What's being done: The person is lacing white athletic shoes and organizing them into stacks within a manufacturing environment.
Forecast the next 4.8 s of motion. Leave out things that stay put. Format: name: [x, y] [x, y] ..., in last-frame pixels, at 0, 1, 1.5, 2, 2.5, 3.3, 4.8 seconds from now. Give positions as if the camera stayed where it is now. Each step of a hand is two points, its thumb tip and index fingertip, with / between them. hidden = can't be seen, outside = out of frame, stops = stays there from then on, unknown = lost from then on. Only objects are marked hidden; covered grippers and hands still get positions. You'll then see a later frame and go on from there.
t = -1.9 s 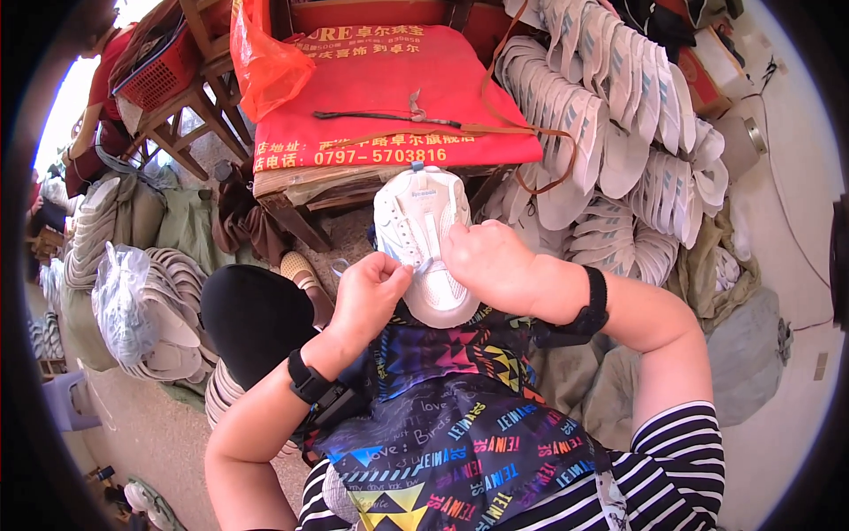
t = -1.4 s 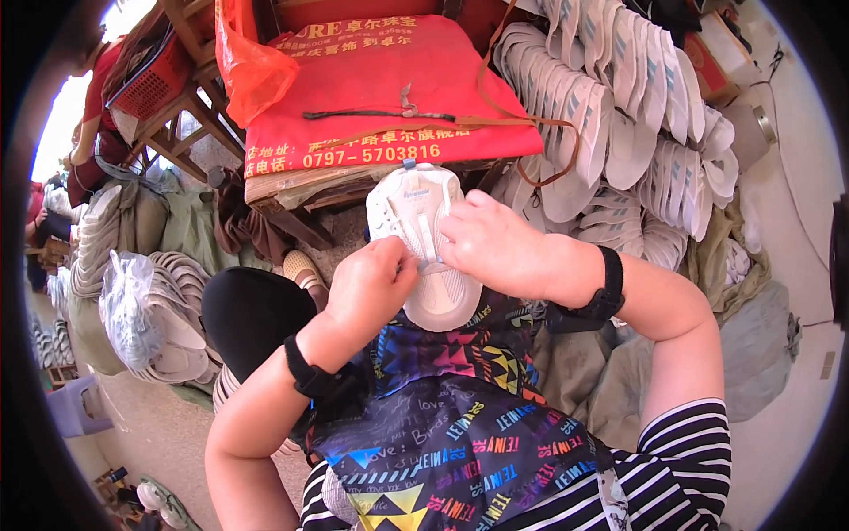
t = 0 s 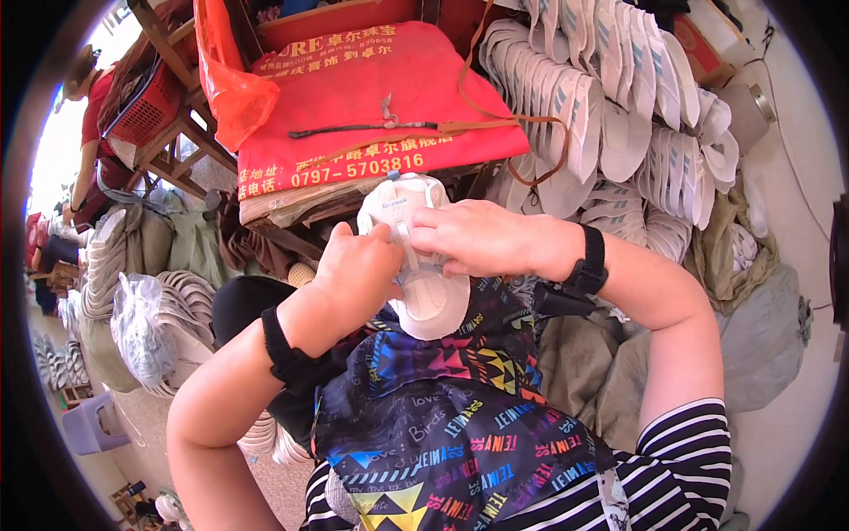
white shoe upper: [418, 258] [423, 260] [428, 261] [423, 266] [413, 254] [415, 258] [406, 232]
light blue shoelace: [422, 273] [428, 266] [435, 263] [431, 264] [404, 271] [407, 263] [420, 245]
left hand: [392, 292]/[388, 271] [422, 243]/[411, 208] [425, 251]/[428, 196] [430, 248]/[414, 228] [395, 211]/[389, 193] [397, 244]/[386, 240] [420, 265]/[434, 280]
right hand: [450, 270]/[428, 246] [454, 274]/[442, 245] [453, 269]/[447, 248] [459, 269]/[451, 242] [426, 233]/[439, 228] [408, 236]/[408, 234] unknown

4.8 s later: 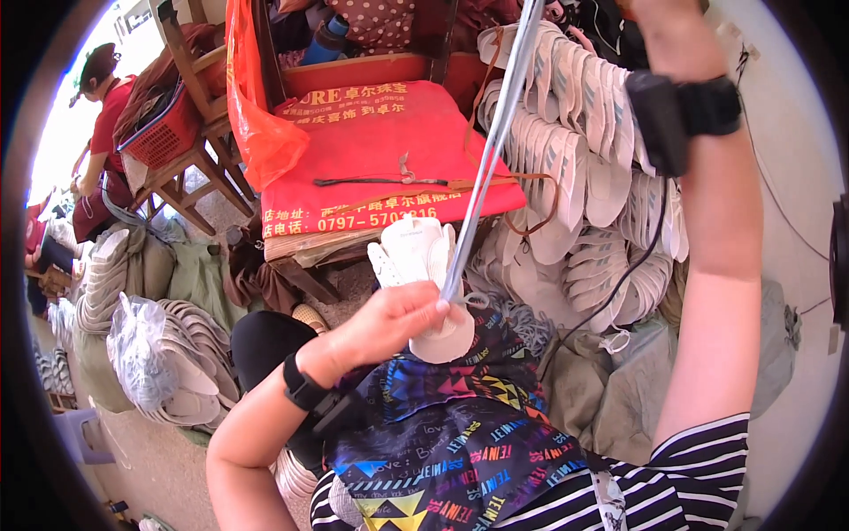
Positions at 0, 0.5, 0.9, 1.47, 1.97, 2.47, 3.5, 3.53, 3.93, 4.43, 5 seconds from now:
white shoe upper: [426, 276] [423, 289] [423, 294] [424, 297] stops
light blue shoelace: [451, 283] [421, 294] [415, 289] [419, 283] [419, 277] [379, 248] [426, 306] [432, 301] [433, 297] [430, 306] [428, 307]
left hand: [439, 303]/[448, 317] [351, 191]/[370, 231] [339, 222]/[359, 244] [349, 146]/[374, 173] [301, 23]/[330, 33] [303, 84]/[341, 89] [127, 342]/[124, 335] [123, 340]/[119, 334] [173, 288]/[174, 256] [387, 299]/[398, 310] [407, 311]/[403, 327]
right hand: outside [458, 236]/[463, 228] [456, 312]/[459, 305] [474, 316]/[481, 307] [458, 363]/[449, 351] [410, 274]/[398, 257] [681, 171]/[675, 161] [702, 174]/[697, 163] [652, 191]/[647, 178] [468, 295]/[470, 297] [463, 292]/[463, 296]

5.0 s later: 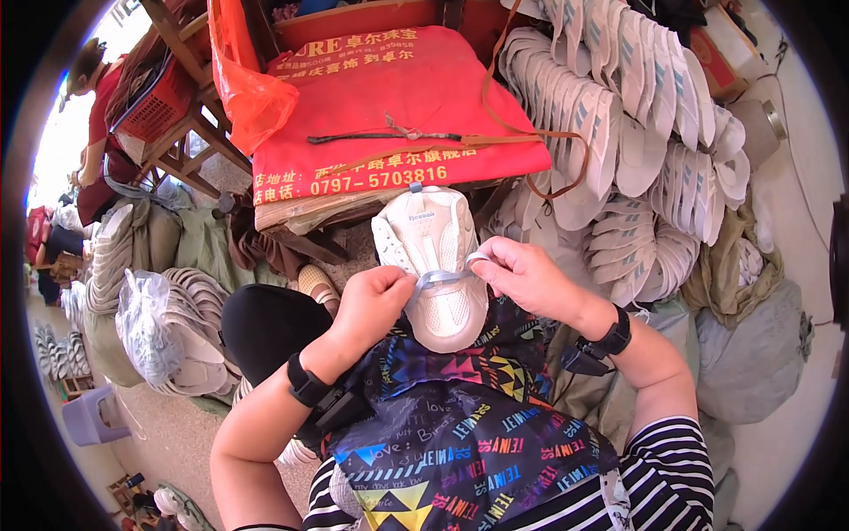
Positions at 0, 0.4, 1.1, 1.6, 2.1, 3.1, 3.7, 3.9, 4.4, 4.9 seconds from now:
white shoe upper: [434, 268] [436, 267] [436, 267] [437, 267] [438, 266] [435, 270] [426, 268] [415, 296] [435, 270] [433, 274]
light blue shoelace: [438, 277] [439, 278] [441, 276] [438, 278] [439, 274] [439, 274] [467, 300] [397, 198] [429, 266] [428, 275]
left hand: [414, 281]/[409, 298] [401, 290]/[406, 264] [427, 262]/[421, 270] [425, 238]/[427, 246] [417, 232]/[422, 221] [416, 245]/[397, 172] [457, 306]/[474, 318] [396, 225]/[430, 281] [393, 190]/[423, 227] [429, 173]/[457, 223]
right hand: [478, 264]/[478, 267] [474, 260]/[474, 266] [470, 272]/[484, 281] [466, 269]/[464, 251] [452, 257]/[459, 257] [430, 231]/[428, 231] unknown

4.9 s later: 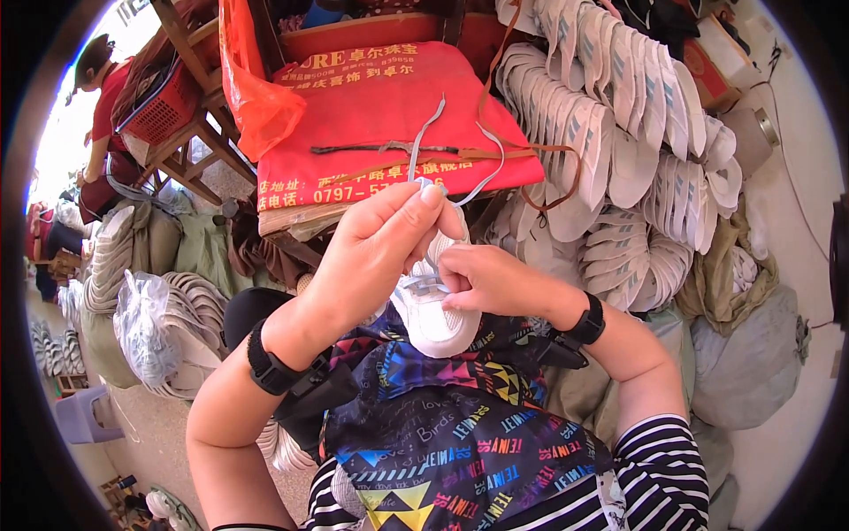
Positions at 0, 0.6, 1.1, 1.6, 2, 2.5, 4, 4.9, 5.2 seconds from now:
light blue shoelace: [424, 281] [443, 272] [422, 271] [433, 268] [433, 274] [433, 272] [434, 283] [423, 277] [470, 231]
left hand: [426, 183]/[452, 230] [431, 150]/[449, 243] [419, 152]/[460, 189] [211, 225]/[217, 222] [161, 258]/[161, 256] [128, 290]/[127, 283] [397, 283]/[399, 261] [387, 172]/[411, 180] [445, 229]/[463, 259]
right hand: [453, 305]/[459, 285] [448, 289]/[460, 258] [424, 284]/[421, 260] [494, 208]/[489, 223] [605, 154]/[601, 153] [722, 189]/[719, 179] [454, 260]/[446, 245] [419, 210]/[412, 233] unknown

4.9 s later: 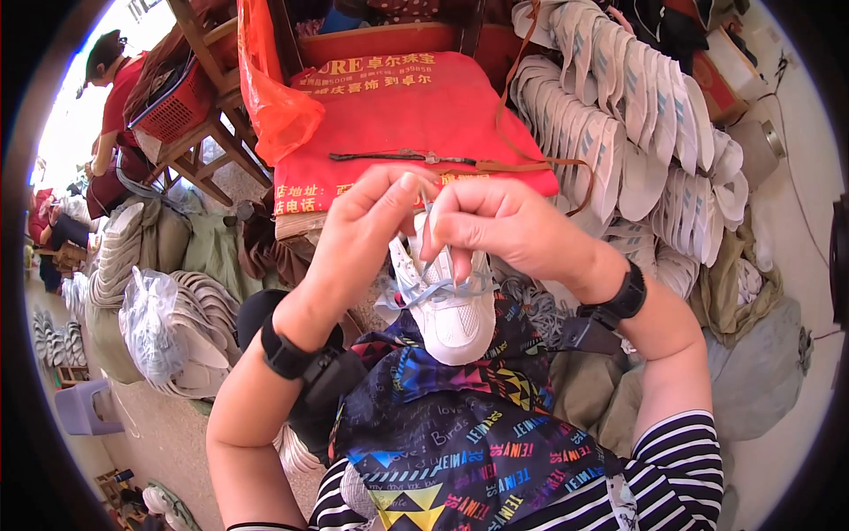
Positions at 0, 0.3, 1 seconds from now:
light blue shoelace: [444, 287] [494, 244] [444, 276]
left hand: [411, 183]/[432, 191] [465, 240]/[480, 269] [405, 133]/[435, 170]

